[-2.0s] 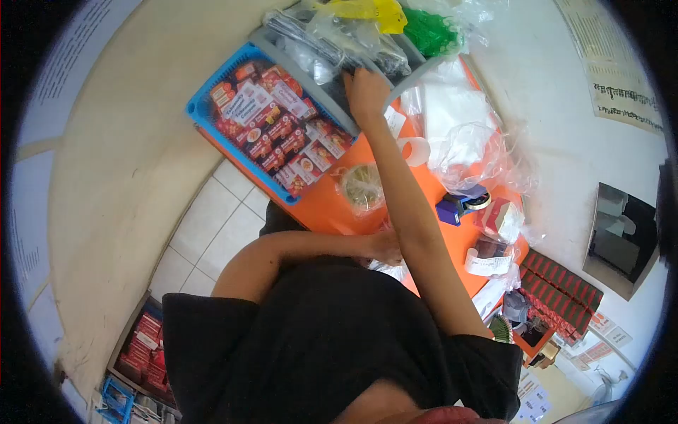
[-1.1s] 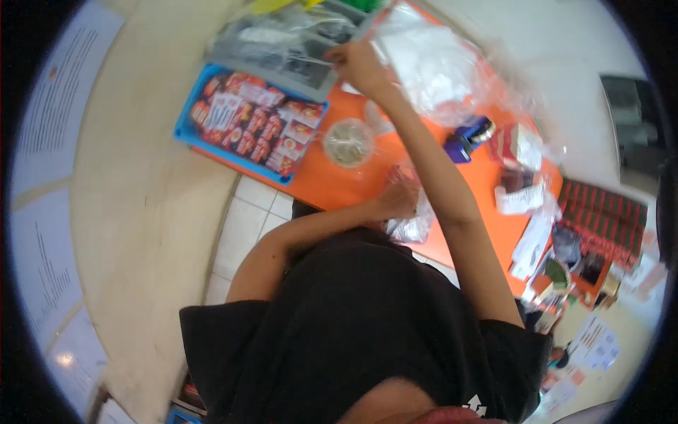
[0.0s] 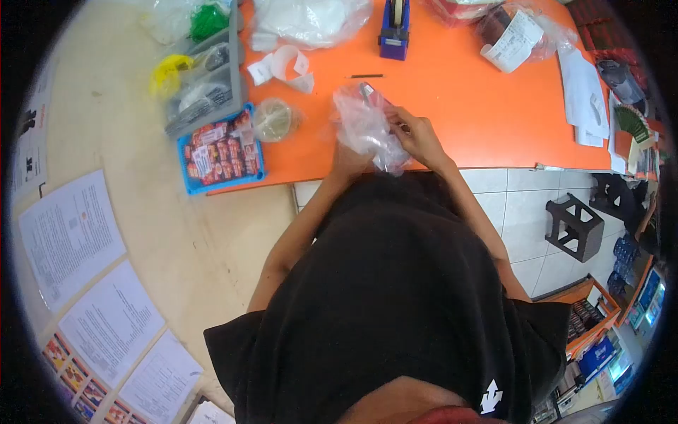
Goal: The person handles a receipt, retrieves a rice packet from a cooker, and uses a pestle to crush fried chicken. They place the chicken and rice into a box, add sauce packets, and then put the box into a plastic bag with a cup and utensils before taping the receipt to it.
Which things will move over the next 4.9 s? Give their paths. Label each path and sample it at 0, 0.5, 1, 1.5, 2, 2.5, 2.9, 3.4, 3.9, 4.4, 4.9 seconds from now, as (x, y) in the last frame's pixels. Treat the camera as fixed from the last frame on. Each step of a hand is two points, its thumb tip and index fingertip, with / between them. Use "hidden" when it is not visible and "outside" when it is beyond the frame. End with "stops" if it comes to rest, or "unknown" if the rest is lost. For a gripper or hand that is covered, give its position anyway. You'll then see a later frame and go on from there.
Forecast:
clear plastic bag with red food box: (373, 127) (381, 133) (363, 134) (355, 138) (356, 141) (357, 140) (351, 139) (301, 155) stops
lidded drink cup in clear bag: (274, 120) (274, 120) (274, 120) (274, 120) (274, 120) (274, 120) (274, 120) (274, 120) (266, 124) (273, 135) (288, 129)
thin clear wrapped straw: (383, 106) hidden hidden hidden hidden hidden (390, 117) (398, 113) (407, 110) stops
left hand: (378, 145)/(377, 127) (379, 129)/(378, 107) (361, 114)/(362, 113) (360, 124)/(360, 121) (357, 126)/(358, 121) (359, 128)/(358, 122) (370, 129)/(359, 122) (252, 147)/(248, 144) (236, 138)/(242, 134) (265, 135)/(257, 127) (279, 128)/(252, 123)
right hand: (395, 123)/(389, 107) (395, 130)/(395, 119) (384, 135)/(378, 122) (374, 127)/(370, 116) (376, 125)/(374, 108) (376, 123)/(374, 120) (389, 113)/(389, 110) (314, 93)/(317, 88) (276, 105)/(274, 104) (263, 120)/(263, 124) (309, 154)/(308, 141)

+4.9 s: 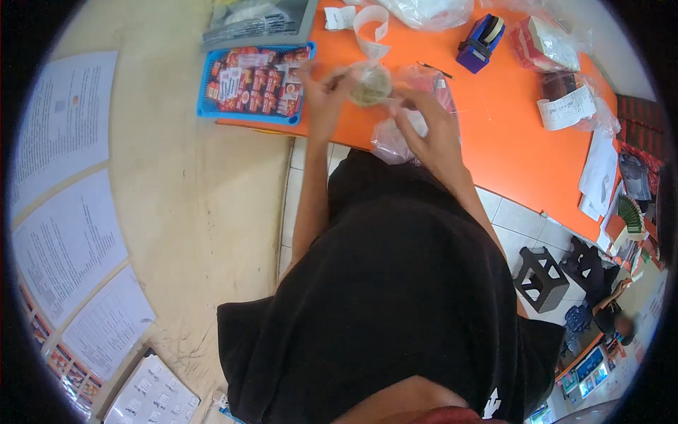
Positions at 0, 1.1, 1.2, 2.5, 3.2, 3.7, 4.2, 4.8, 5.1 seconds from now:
clear plastic bag with red food box: (422, 108) (432, 117) (433, 118) (480, 122) (464, 126) (452, 127) (449, 125) (463, 124) (457, 128)
lidded drink cup in clear bag: (369, 84) (351, 86) (355, 86) (437, 103) (410, 92) (418, 98) (416, 101) (417, 116) (405, 116)
left hand: (353, 78)/(325, 60) (403, 106)/(393, 92) (390, 90)/(384, 80) (447, 110)/(443, 86) (430, 85)/(422, 74) (417, 86)/(421, 69) (418, 102)/(423, 74) (410, 111)/(423, 88) (401, 105)/(419, 76)
right hand: (393, 118)/(395, 105) (454, 151)/(423, 124) (450, 127)/(435, 98) (467, 136)/(479, 86) (513, 120)/(513, 119) (461, 102)/(461, 92) (459, 100)/(466, 93) (434, 118)/(437, 105) (418, 118)/(406, 101)

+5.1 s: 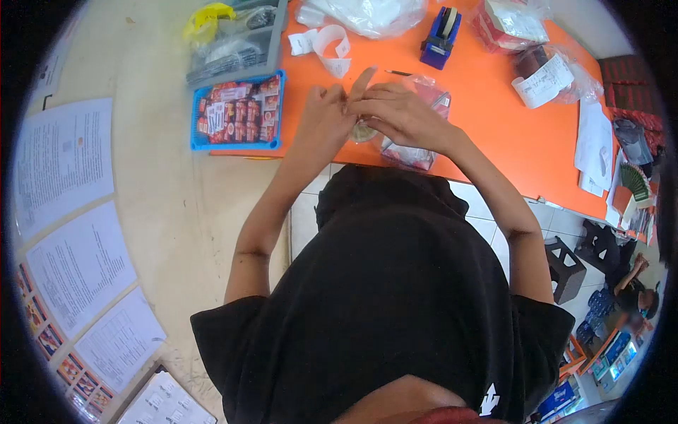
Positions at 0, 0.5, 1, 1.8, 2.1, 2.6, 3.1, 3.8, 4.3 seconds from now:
thin clear wrapped straw: hidden hidden (371, 102) (369, 104) (367, 108) hidden hidden (345, 108) (345, 108)
short curled paper receipt: (334, 50) (334, 50) (334, 50) (334, 50) (334, 50) (332, 50) (331, 50) (464, 127) (478, 138)
left hand: (357, 114)/(367, 83) (351, 114)/(335, 96) (357, 114)/(357, 104) (357, 113)/(357, 106) (364, 112)/(364, 105) (354, 117)/(353, 112) (355, 116)/(350, 106) (485, 164)/(483, 137) (488, 127)/(481, 100)
right hand: (368, 123)/(352, 109) (368, 103)/(372, 81) (377, 104)/(380, 85) (376, 106)/(382, 81) (375, 112)/(378, 83) (393, 103)/(394, 115) (322, 77)/(333, 55) (485, 151)/(483, 152) (480, 170)/(476, 178)

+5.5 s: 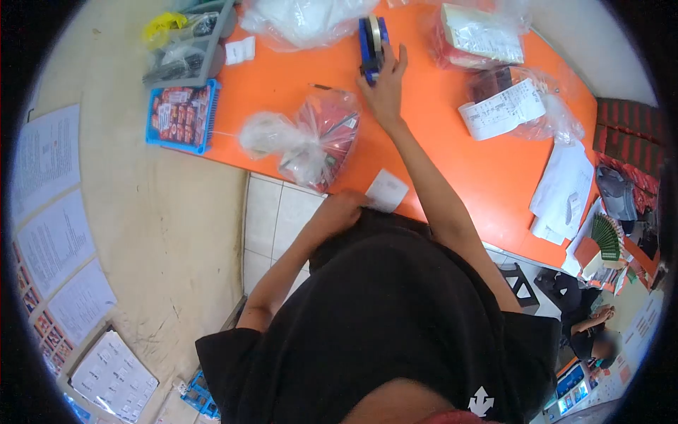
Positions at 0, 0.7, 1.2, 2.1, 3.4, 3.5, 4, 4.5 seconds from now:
clear plastic bag with red food box: (320, 138) (320, 138) (320, 138) (320, 138) (266, 78) (268, 75) (304, 88) (304, 88)
lidded drink cup in clear bag: (263, 135) (263, 135) (263, 135) (263, 135) (237, 86) (237, 82) (484, 390) hidden
short curled paper receipt: (386, 192) (378, 189) (378, 189) (336, 183) (305, 95) (313, 92) (322, 94) (322, 94)
strip of clear tape: hidden (419, 141) (421, 134) (345, 192) hidden hidden hidden hidden
left hand: (356, 204)/(373, 182) (408, 80)/(376, 56) (398, 90)/(394, 91) (282, 190)/(281, 184) (262, 99)/(240, 96) (263, 98)/(239, 96) (574, 296)/(576, 284) (598, 390)/(595, 390)
right hand: (357, 74)/(390, 41) (431, 188)/(429, 194) (444, 177)/(443, 183) (400, 200)/(412, 203) (273, 59)/(283, 41) (292, 66)/(309, 43) (508, 283)/(510, 279) (572, 305)/(573, 301)

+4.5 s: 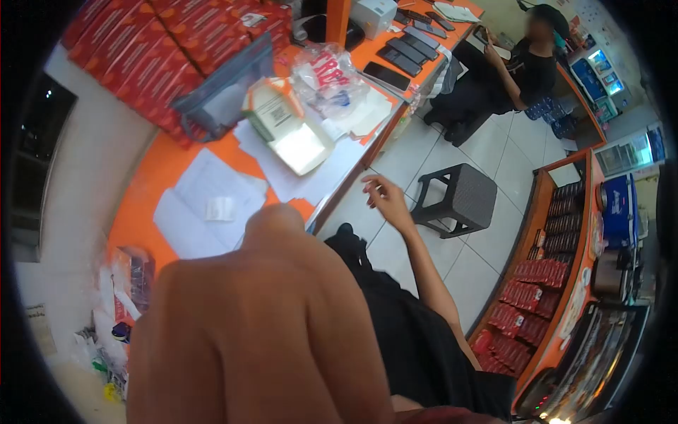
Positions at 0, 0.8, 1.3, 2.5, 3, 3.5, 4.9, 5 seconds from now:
long printed paper receipt: hidden (319, 20) (388, 41) (418, 58) (420, 74) (419, 71) (428, 23) (430, 25)
left hand: outside (382, 46)/(386, 54) (364, 42)/(356, 37) (424, 53)/(409, 61) (425, 68)/(412, 78) (427, 63)/(402, 73) (428, 5)/outside (431, 8)/(423, 3)
right hand: (370, 183)/(365, 179) (327, 27)/(325, 12) (442, 54)/(410, 38) (369, 2)/outside outside (366, 2)/outside (366, 10)/(362, 4) (359, 10)/(356, 3)

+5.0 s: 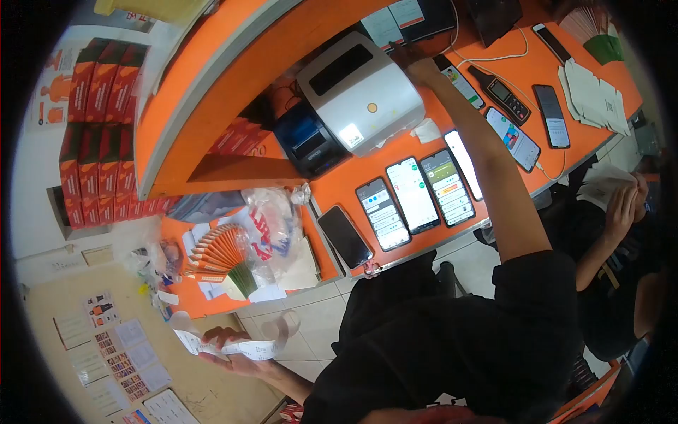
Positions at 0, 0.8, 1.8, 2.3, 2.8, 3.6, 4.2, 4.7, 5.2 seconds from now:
long printed paper receipt: (233, 343) (241, 341) (249, 337) (250, 336) (253, 335) (220, 308) (193, 340) (195, 354) (197, 363)
left hand: (201, 356)/(203, 341) (209, 350)/(209, 332) (212, 346)/(212, 326) (213, 346)/(213, 325) (216, 341)/(218, 320) (161, 299)/(149, 267) (154, 330)/(149, 317) (168, 361)/(163, 358) (174, 374)/(165, 366)
right hand: (396, 60)/(395, 42) (394, 58)/(393, 41) (396, 64)/(390, 47) (395, 64)/(392, 48) (421, 64)/(428, 54) (273, 328)/(266, 295) (212, 349)/(214, 342) (210, 348)/(213, 335) (216, 352)/(218, 342)

